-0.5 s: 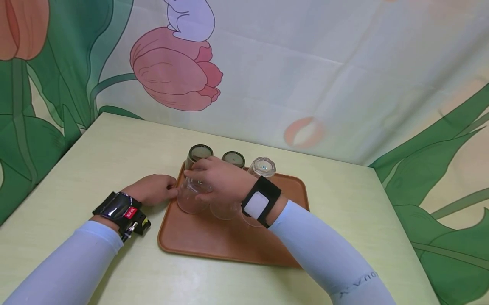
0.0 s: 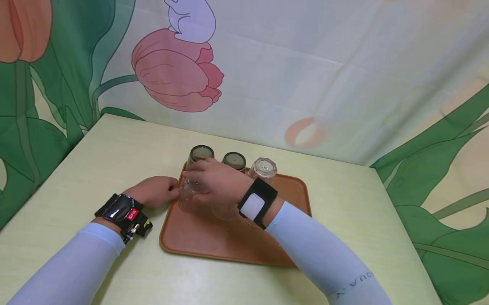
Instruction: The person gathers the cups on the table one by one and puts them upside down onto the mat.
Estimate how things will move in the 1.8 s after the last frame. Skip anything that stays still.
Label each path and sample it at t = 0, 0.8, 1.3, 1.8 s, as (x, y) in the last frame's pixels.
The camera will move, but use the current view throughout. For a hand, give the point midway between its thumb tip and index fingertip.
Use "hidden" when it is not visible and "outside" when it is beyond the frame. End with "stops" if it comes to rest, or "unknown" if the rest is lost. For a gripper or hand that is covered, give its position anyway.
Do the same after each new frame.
right hand: (190, 183) (189, 182) (199, 179) (223, 174)

